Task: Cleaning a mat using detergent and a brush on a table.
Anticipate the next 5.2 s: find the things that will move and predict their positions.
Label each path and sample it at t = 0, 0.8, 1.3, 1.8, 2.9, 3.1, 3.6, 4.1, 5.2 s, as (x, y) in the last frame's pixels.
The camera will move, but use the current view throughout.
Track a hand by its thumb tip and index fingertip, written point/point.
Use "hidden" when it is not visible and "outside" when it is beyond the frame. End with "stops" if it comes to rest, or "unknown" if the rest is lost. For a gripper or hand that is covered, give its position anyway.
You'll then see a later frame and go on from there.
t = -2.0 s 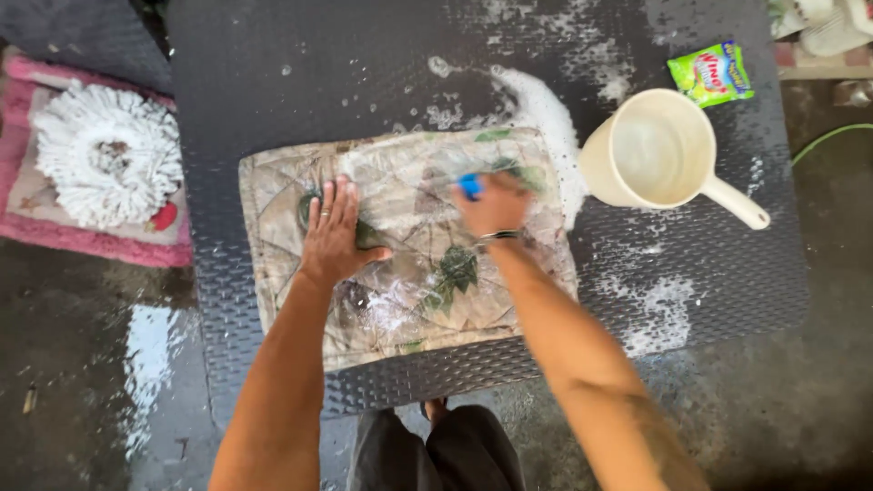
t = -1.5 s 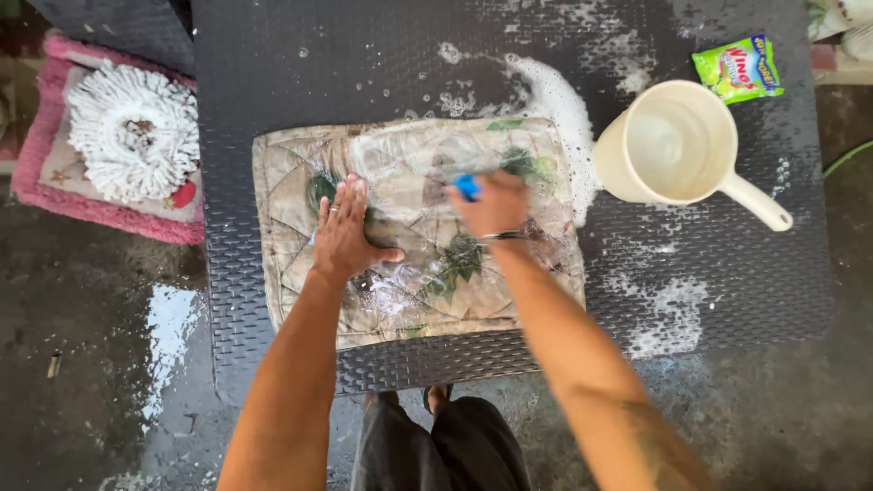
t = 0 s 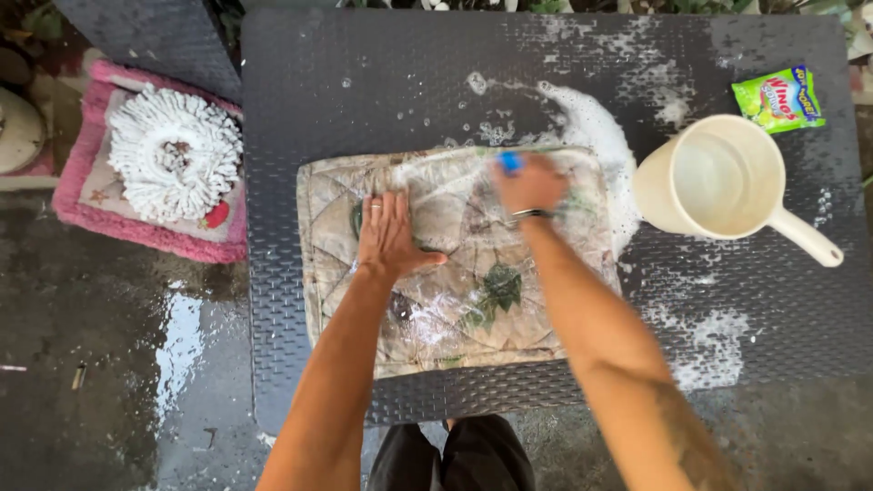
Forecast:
blue scrub brush: (522, 166) (596, 149) (437, 193) (576, 183) (540, 213) (436, 245) (630, 241) (447, 266) (438, 285)
left hand: (447, 265)/(399, 188) (444, 262)/(387, 176) (440, 263)/(387, 176) (436, 253)/(404, 195) (442, 320)/(402, 221) (435, 326)/(414, 233) (444, 310)/(397, 235) (447, 346)/(396, 254) (443, 364)/(400, 282)
right hand: (493, 165)/(516, 170) (568, 141)/(596, 149) (408, 195)/(431, 185) (550, 178)/(569, 183) (509, 210)/(523, 209) (402, 259)/(425, 241) (600, 226)/(624, 238) (415, 276)/(437, 259) (407, 298)/(435, 281)

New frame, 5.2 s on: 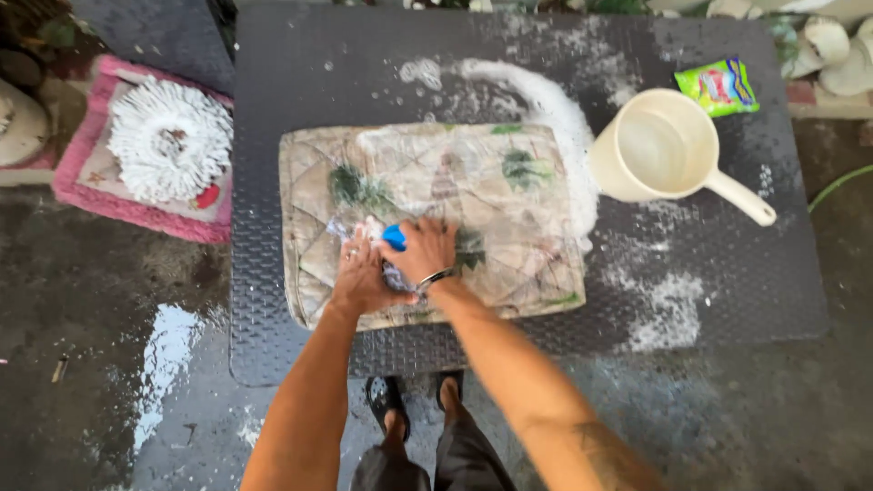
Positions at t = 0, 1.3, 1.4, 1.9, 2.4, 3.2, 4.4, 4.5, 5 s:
blue scrub brush: (411, 235) (558, 228) (579, 234) (400, 236) (579, 202) (459, 181) (572, 220) (579, 226) (389, 270)
left hand: (415, 305)/(378, 237) (413, 306)/(375, 231) (411, 313)/(376, 228) (404, 313)/(381, 234) (419, 282)/(373, 211) (407, 279)/(353, 199) (386, 241)/(365, 198) (359, 226)/(360, 198) (341, 250)/(352, 223)
right hand: (384, 244)/(408, 232) (530, 220)/(549, 224) (554, 224)/(575, 232) (369, 247)/(390, 230) (548, 192)/(572, 198) (432, 187)/(446, 192) (545, 212)/(565, 222) (554, 214)/(576, 227) (364, 285)/(379, 266)

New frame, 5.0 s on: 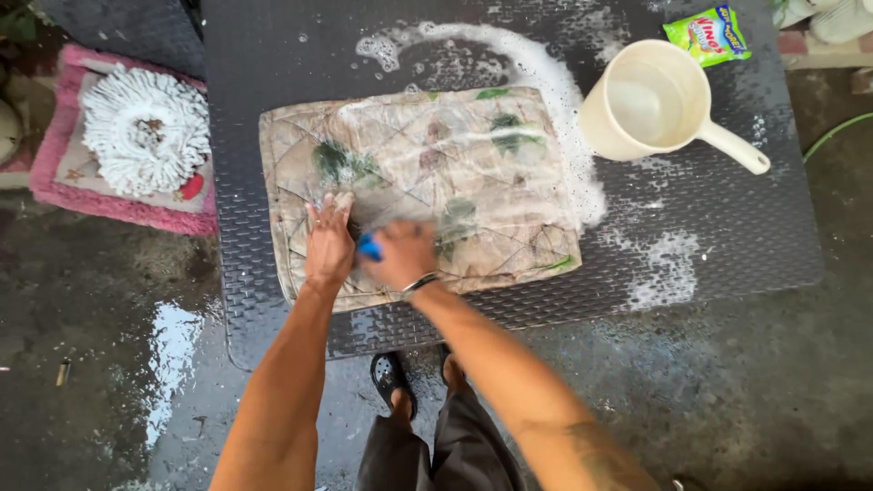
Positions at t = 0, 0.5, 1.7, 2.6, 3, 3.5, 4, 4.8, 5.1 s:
blue scrub brush: (387, 244) (590, 218) (556, 226) (579, 244) (405, 295) (587, 254) (452, 253) (541, 201) (485, 223)
left hand: (338, 226)/(347, 197) (359, 256)/(373, 217) (380, 262)/(375, 218) (380, 246)/(373, 219) (385, 250)/(374, 221) (398, 250)/(372, 219) (428, 292)/(420, 270) (483, 251)/(480, 227) (432, 236)/(419, 204)
right hand: (362, 260)/(377, 240) (564, 208)/(585, 218) (529, 216)/(549, 221) (554, 231)/(578, 242) (377, 303)/(395, 291) (549, 246)/(572, 252) (419, 260)/(442, 248) (502, 206)/(523, 204) (445, 238)/(466, 225)

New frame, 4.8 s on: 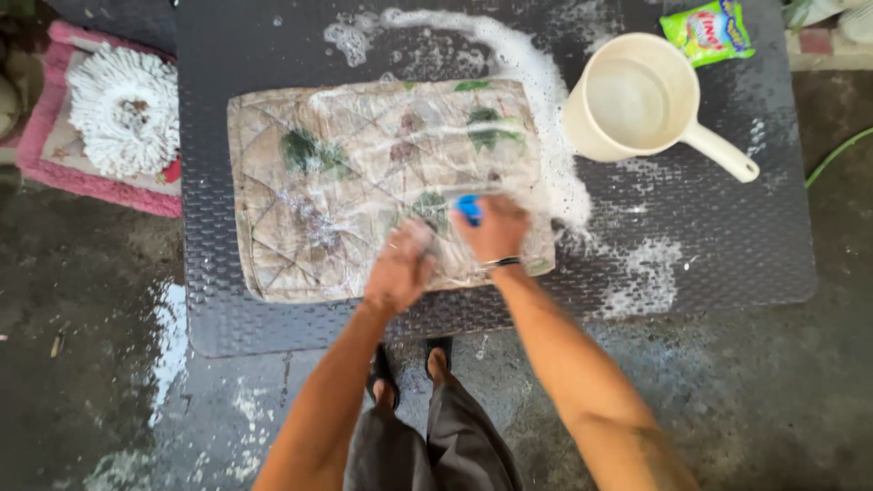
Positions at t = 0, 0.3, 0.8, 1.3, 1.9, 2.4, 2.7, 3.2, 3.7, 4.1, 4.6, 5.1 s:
blue scrub brush: (484, 210) (424, 232) (497, 207) (539, 214) (539, 214) (539, 214) (539, 214) (539, 214) (508, 220) (523, 224) (428, 263) (479, 253)
cream plastic water dipper: (637, 98) (637, 98) (637, 98) (633, 120) (620, 158) (630, 141) stops
left hand: (430, 258)/(430, 234) (377, 242)/(365, 209) (454, 240)/(442, 220) (526, 191)/(514, 168) (540, 213)/(528, 198) (515, 241)/(502, 218) (494, 245)/(489, 222) (473, 264)/(453, 225) (446, 259)/(429, 221) (394, 270)/(383, 231) (379, 267)/(371, 232) (385, 288)/(377, 235)
right hand: (453, 212)/(475, 211) (392, 244)/(415, 231) (501, 196)/(513, 184) (597, 163)/(612, 168) (608, 161)/(612, 172) (579, 160)/(557, 190) (603, 145)/(585, 165) (596, 165)/(605, 166) (480, 235)/(483, 206) (507, 236)/(516, 214) (407, 272)/(421, 257) (454, 246)/(474, 244)

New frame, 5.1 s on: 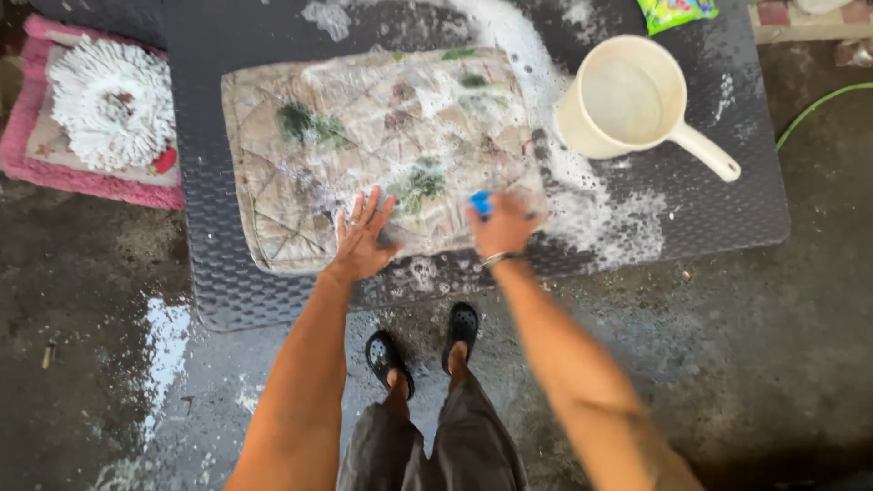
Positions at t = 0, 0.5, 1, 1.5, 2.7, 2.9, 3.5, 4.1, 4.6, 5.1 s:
blue scrub brush: (495, 206) (511, 197) (438, 208) (534, 174) (481, 160) (382, 188) (521, 142) (356, 168) (522, 125) (379, 143)
left hand: (403, 251)/(393, 199) (403, 252)/(389, 195) (399, 254)/(382, 190) (400, 250)/(385, 192) (400, 229)/(368, 169) (380, 236)/(353, 154) (390, 222)/(352, 152) (312, 170)/(312, 131) (387, 192)/(350, 123) (382, 200)/(345, 122)
right hand: (467, 208)/(486, 205) (480, 199)/(501, 194) (407, 218)/(427, 210) (508, 171)/(530, 170) (455, 169)/(477, 161) (362, 206)/(376, 196) (498, 146)/(524, 146) (331, 194)/(350, 180) (500, 130)/(526, 137) (358, 168)/(374, 155)

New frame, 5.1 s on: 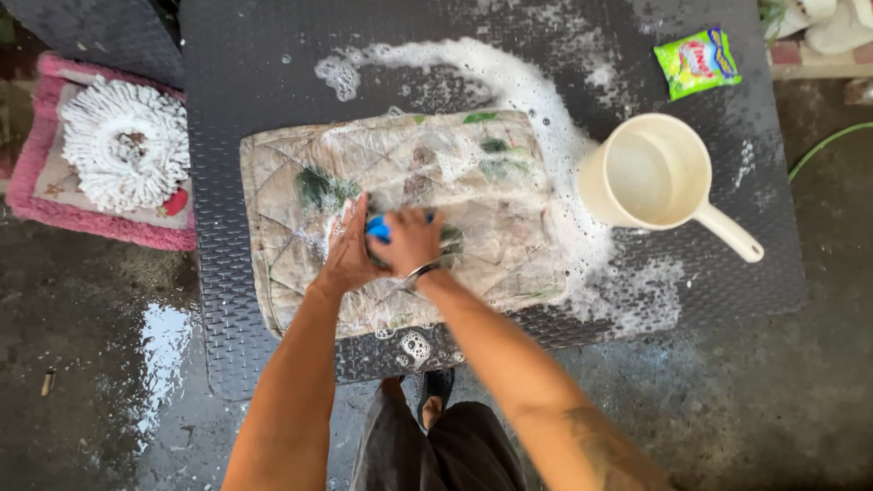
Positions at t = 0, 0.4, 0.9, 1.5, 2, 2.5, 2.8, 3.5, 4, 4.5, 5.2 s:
blue scrub brush: (397, 224) (564, 211) (384, 252) (546, 221) (386, 275) (548, 250) (398, 311) (538, 254) (402, 286) (524, 233) (496, 205)
left hand: (398, 276)/(360, 196) (400, 277)/(370, 198) (369, 240)/(366, 201) (384, 246)/(367, 199) (372, 236)/(360, 206) (387, 270)/(361, 226) (385, 275)/(359, 239) (397, 309)/(357, 255) (375, 274)/(363, 252) (385, 285)/(361, 231) (390, 298)/(350, 214)
right hand: (373, 239)/(389, 224) (538, 203)/(558, 212) (356, 276)/(371, 242) (518, 210)/(539, 214) (357, 289)/(374, 273) (519, 242)/(543, 245) (369, 330)/(384, 309) (513, 246)/(538, 253) (376, 303)/(393, 294) (496, 227)/(518, 230) (463, 206)/(487, 206)

